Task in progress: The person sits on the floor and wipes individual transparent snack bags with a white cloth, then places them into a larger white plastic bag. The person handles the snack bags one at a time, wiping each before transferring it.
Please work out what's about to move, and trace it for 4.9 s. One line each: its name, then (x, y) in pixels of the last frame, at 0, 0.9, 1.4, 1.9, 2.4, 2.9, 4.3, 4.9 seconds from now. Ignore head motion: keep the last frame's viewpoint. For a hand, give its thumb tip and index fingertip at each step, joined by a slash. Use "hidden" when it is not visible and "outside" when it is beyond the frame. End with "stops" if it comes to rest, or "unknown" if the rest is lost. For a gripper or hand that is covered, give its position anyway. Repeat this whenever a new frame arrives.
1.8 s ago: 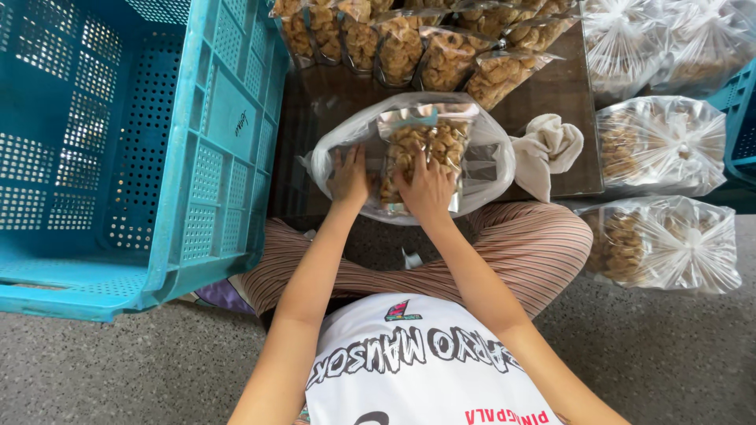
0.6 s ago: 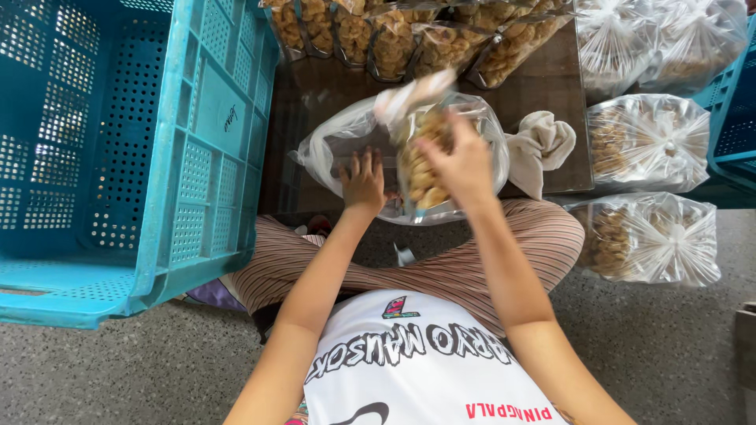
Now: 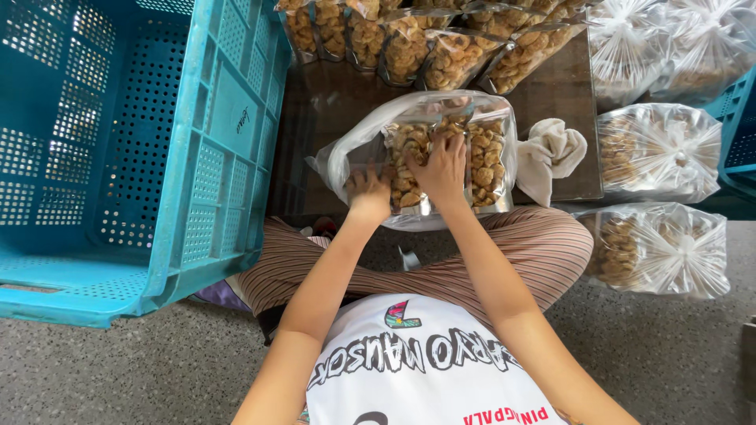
large white plastic bag: (413, 159) (408, 163) (420, 159) (415, 157) (417, 162) (419, 154) (413, 154) (405, 142)
clear snack pouch: (487, 162) (487, 162) (487, 162) (487, 162) (487, 162) hidden (466, 154) (448, 144)
clear snack pouch: (408, 169) (404, 165) (428, 166) (427, 167) (427, 167) (427, 165) (416, 156) (416, 156)
clear snack pouch: (451, 60) (460, 108) (392, 171) (390, 168) (397, 157) stops
clear snack pouch: (403, 51) (403, 51) (403, 51) (403, 51) (457, 89) (483, 169) (495, 163) (481, 149)
left hand: (392, 210)/(383, 169) (378, 148)/(367, 124) (376, 153)/(368, 137) (391, 170)/(383, 145) (438, 138)/(398, 67) (452, 159)/(446, 136) (484, 228)/(511, 186) (472, 198)/(485, 165)
right hand: (409, 153)/(437, 132) (449, 117)/(499, 76) (377, 151)/(393, 131) (447, 52)/(456, 31) (483, 61)/(488, 55) (461, 191)/(488, 153) (516, 181)/(506, 187) (497, 172)/(477, 175)

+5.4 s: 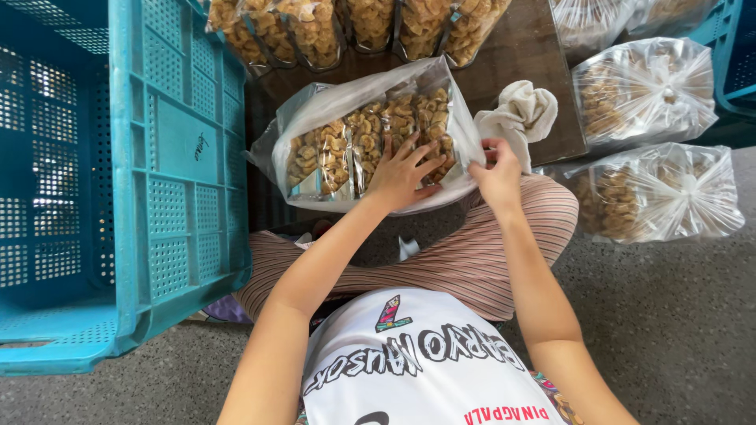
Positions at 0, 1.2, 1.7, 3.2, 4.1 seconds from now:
large white plastic bag: (372, 139) (375, 139) (384, 120) (375, 124) (368, 129)
left hand: (438, 190)/(442, 159) (425, 167)/(447, 144) (435, 174)/(455, 144) (431, 160)/(442, 136) (400, 166)/(402, 145)
right hand: (469, 165)/(477, 145) (464, 94)/(451, 95) outside/(469, 20) (464, 159)/(458, 177) (424, 122)/(438, 91)

